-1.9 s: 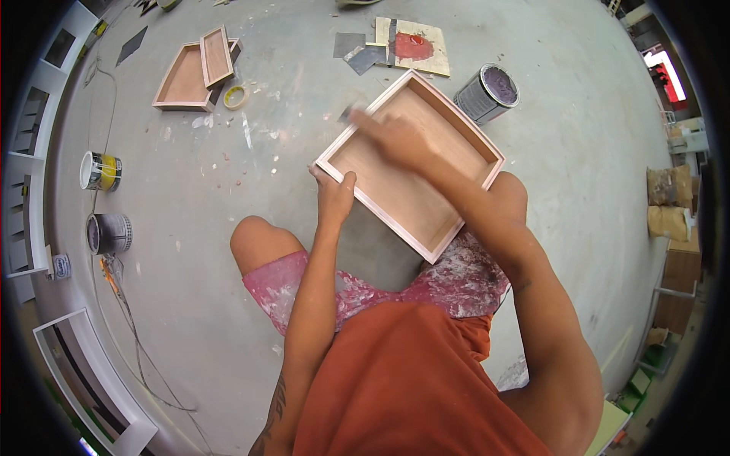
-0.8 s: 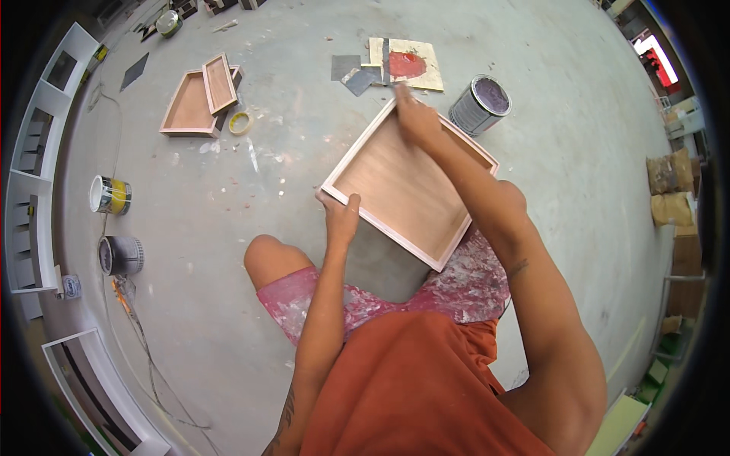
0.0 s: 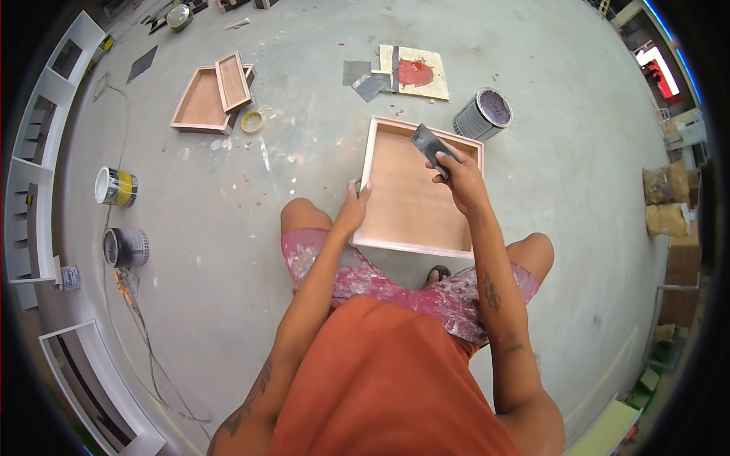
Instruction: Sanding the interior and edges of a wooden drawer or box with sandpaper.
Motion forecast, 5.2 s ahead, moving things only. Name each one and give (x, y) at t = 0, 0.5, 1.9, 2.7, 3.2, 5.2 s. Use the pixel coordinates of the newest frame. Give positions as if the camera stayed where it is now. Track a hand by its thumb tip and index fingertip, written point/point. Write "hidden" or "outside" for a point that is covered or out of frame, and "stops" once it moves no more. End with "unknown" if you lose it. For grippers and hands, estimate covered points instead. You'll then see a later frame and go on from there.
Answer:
folded gray sandpaper piece: (431, 148) (366, 144) (360, 144) (358, 145) (356, 147) (364, 133)
left hand: (371, 185)/(361, 181) (387, 194)/(364, 168) (382, 198)/(359, 172) (382, 192)/(356, 165) (383, 190)/(357, 166) (370, 198)/(360, 160)
right hand: (436, 155)/(428, 144) (362, 166)/(363, 138) (358, 160)/(358, 135) (356, 159)/(357, 133) (353, 162)/(356, 135) (386, 154)/(372, 128)

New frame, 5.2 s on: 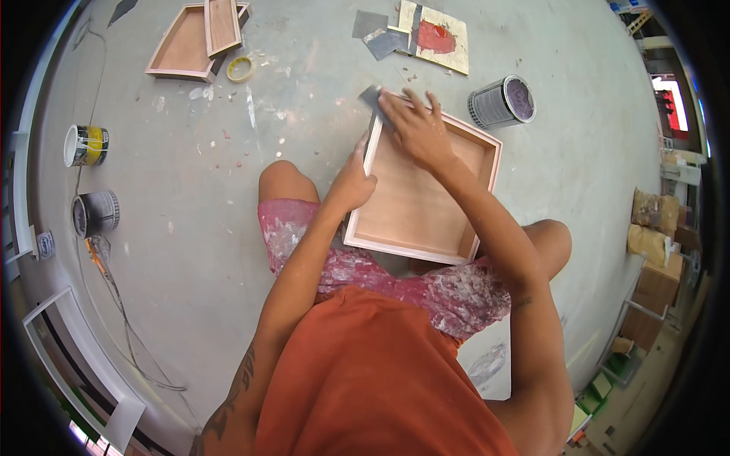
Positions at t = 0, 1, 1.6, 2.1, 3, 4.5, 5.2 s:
folded gray sandpaper piece: (375, 101) (382, 92) (382, 100) (386, 88) (385, 91) (397, 74) (387, 85)
right hand: (396, 129)/(387, 98) (393, 118)/(391, 89) (393, 125)/(390, 95) (396, 114)/(393, 85) (394, 115)/(390, 86) (405, 102)/(406, 66) (394, 113)/(391, 85)

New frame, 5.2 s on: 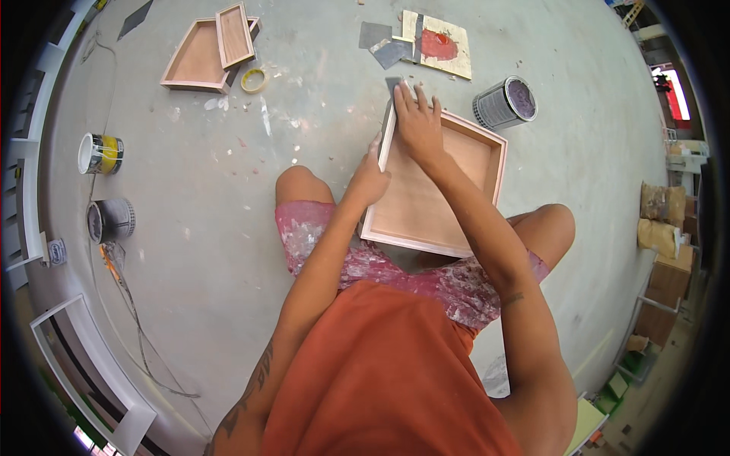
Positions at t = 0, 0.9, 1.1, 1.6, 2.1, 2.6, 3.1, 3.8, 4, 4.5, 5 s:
folded gray sandpaper piece: (394, 91) (420, 148) (391, 159) (383, 175) (383, 184) (379, 186) (385, 144) (386, 122) (382, 144) (388, 117) (381, 169)
left hand: (382, 173)/(375, 132) (369, 168)/(371, 155) (363, 173)/(367, 159) (371, 172)/(374, 153) (371, 176)/(372, 157) (371, 174)/(371, 158) (377, 166)/(374, 146) (376, 168)/(374, 149) (373, 169)/(372, 150) (377, 167)/(376, 149) (370, 163)/(373, 148)
right hand: (402, 118)/(397, 91) (432, 161)/(433, 160) (394, 176)/(403, 173) (382, 192)/(384, 167) (385, 201)/(391, 165) (386, 197)/(390, 162) (386, 150)/(396, 124) (388, 132)/(391, 105) (388, 145)/(390, 118) (388, 135)/(393, 108) (386, 181)/(391, 148)

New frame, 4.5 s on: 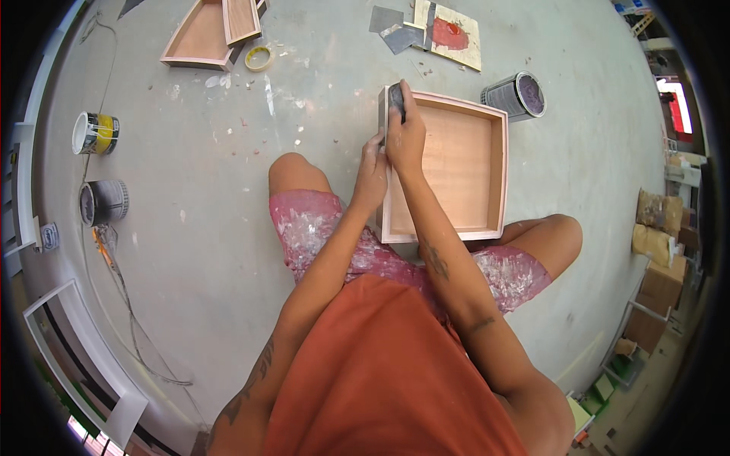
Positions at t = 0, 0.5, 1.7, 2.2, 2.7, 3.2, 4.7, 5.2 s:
folded gray sandpaper piece: (396, 101) (386, 154) (421, 96) (440, 175) (391, 161) (387, 150) (393, 167) (388, 131)
left hand: (381, 152)/(380, 134) (375, 148)/(377, 133) (375, 149)/(375, 134) (377, 177)/(366, 148) (370, 182)/(365, 169) (357, 96)/(367, 96) (354, 114)/(358, 111) (363, 113)/(360, 109)
right hand: (395, 120)/(400, 92) (392, 167)/(398, 133) (420, 112)/(428, 83) (445, 188)/(440, 162) (391, 155)/(399, 145) (382, 146)/(395, 131) (385, 160)/(397, 139) (383, 137)/(398, 115)

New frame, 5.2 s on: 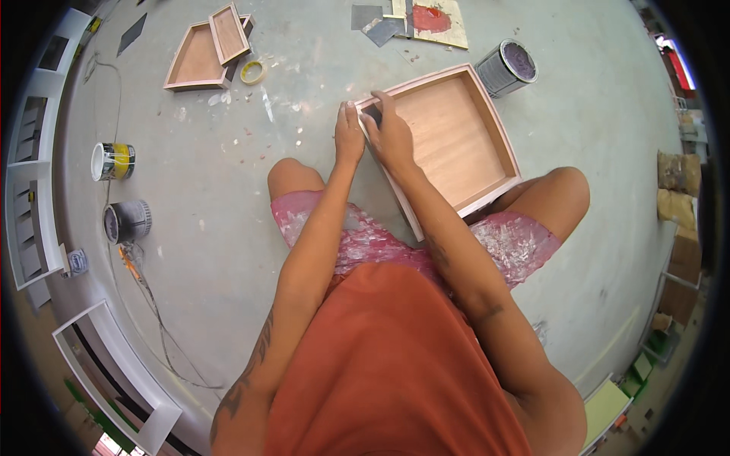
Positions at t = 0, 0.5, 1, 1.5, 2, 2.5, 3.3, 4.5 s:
large square wooden drawer: (440, 146) (435, 146) (425, 143) (429, 144) (430, 146) (435, 142) (431, 143) (428, 140)
folded gray sandpaper piece: (372, 116) (421, 150) (375, 140) (379, 140) (373, 134) (369, 122) (380, 143) (371, 149)
left hand: (349, 104)/(349, 102) (361, 130)/(342, 113) (337, 107)/(348, 108) (339, 109)/(347, 110) (336, 115)/(345, 117) (341, 113)/(347, 113) (342, 118)/(349, 118) (332, 128)/(339, 125)
right hand: (367, 123)/(380, 100) (420, 142)/(411, 136) (374, 140)/(382, 124) (368, 141)/(377, 124) (363, 138)/(372, 118) (363, 128)/(373, 108) (371, 143)/(383, 128) (360, 143)/(372, 125)

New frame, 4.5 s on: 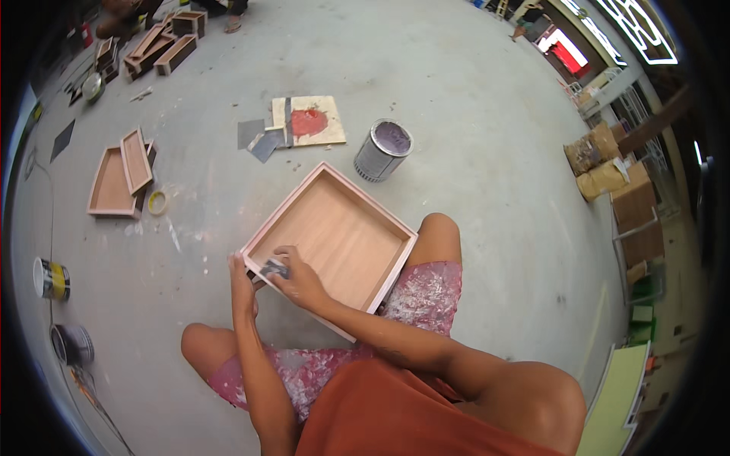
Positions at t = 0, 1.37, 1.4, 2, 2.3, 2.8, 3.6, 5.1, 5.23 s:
folded gray sandpaper piece: (275, 269) (254, 246) (256, 246) (253, 245) (255, 247) (252, 245) (255, 246) (269, 253) (278, 261)
left hand: (235, 253)/(244, 247) (229, 248)/(240, 244) (230, 248)/(241, 244) (231, 250)/(238, 244) (229, 248)/(236, 242) (226, 238)/(241, 234) (224, 243)/(242, 238) (246, 250)/(262, 247) (242, 252)/(261, 248)
right hand: (263, 266)/(272, 244) (249, 250)/(258, 241) (249, 251)/(259, 242) (248, 253)/(258, 244) (250, 253)/(258, 246) (245, 250)/(252, 239) (249, 254)/(256, 245) (263, 258)/(273, 253) (263, 264)/(273, 258)

